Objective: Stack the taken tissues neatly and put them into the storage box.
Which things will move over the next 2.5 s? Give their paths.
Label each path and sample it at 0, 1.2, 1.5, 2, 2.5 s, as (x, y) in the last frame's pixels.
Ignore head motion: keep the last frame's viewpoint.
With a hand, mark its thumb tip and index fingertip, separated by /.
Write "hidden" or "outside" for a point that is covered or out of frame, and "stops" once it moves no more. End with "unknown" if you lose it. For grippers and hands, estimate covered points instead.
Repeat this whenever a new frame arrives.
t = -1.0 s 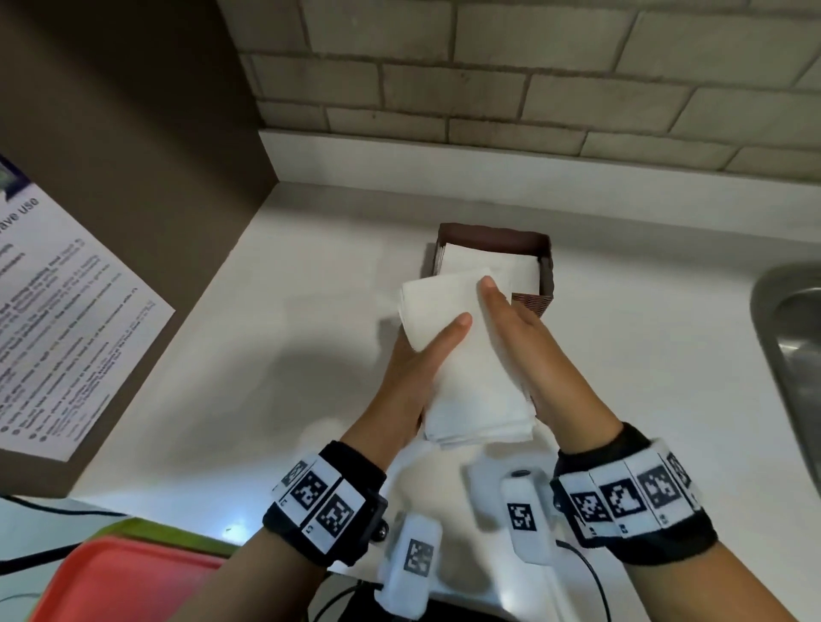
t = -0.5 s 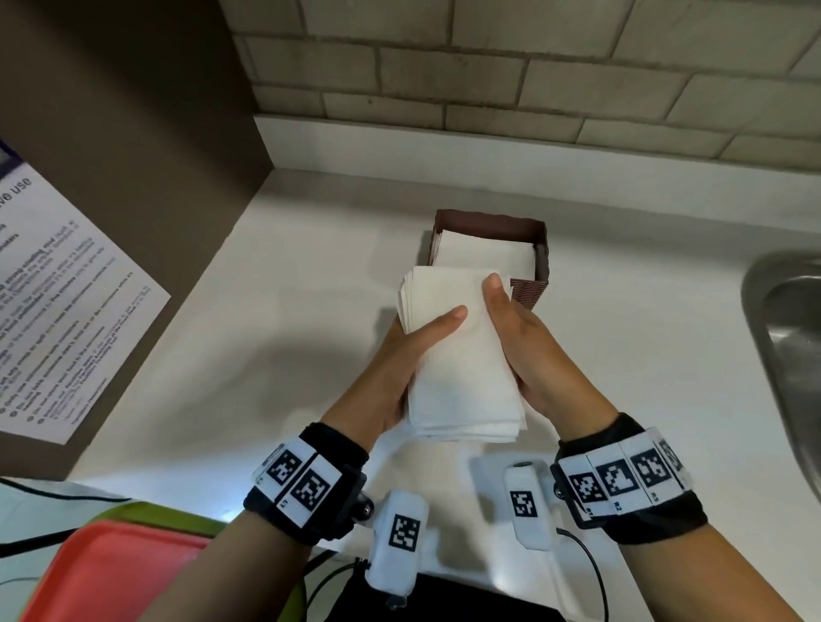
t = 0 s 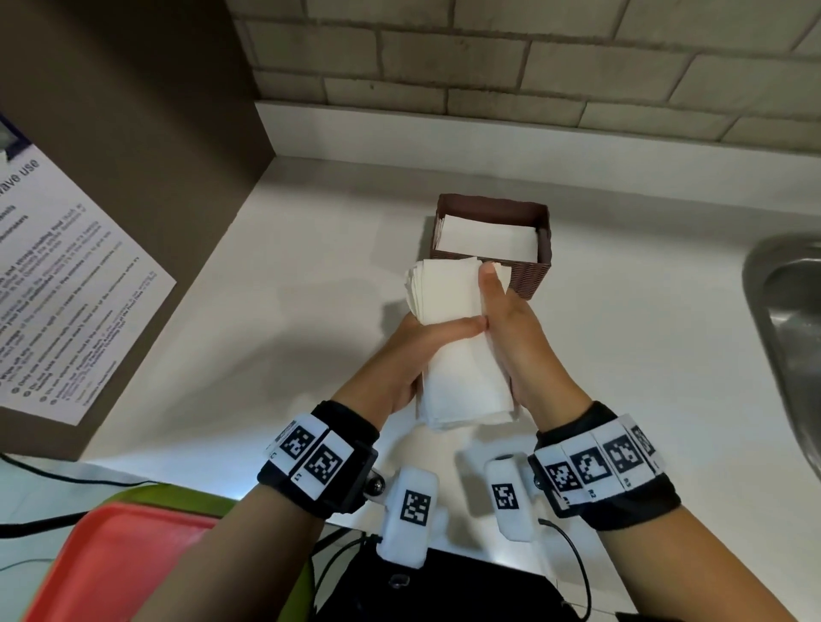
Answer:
stack of white tissues: (459, 341) (438, 308) (447, 301) (476, 320) (514, 285)
left hand: (485, 324)/(483, 303) (451, 282)/(454, 275) (456, 282)/(434, 271) (435, 291)/(426, 291) (454, 261)/(444, 244)
right hand: (486, 259)/(460, 280) (460, 290)/(449, 295) (470, 302)/(491, 296) (503, 308)/(518, 292) (562, 267)/(589, 216)

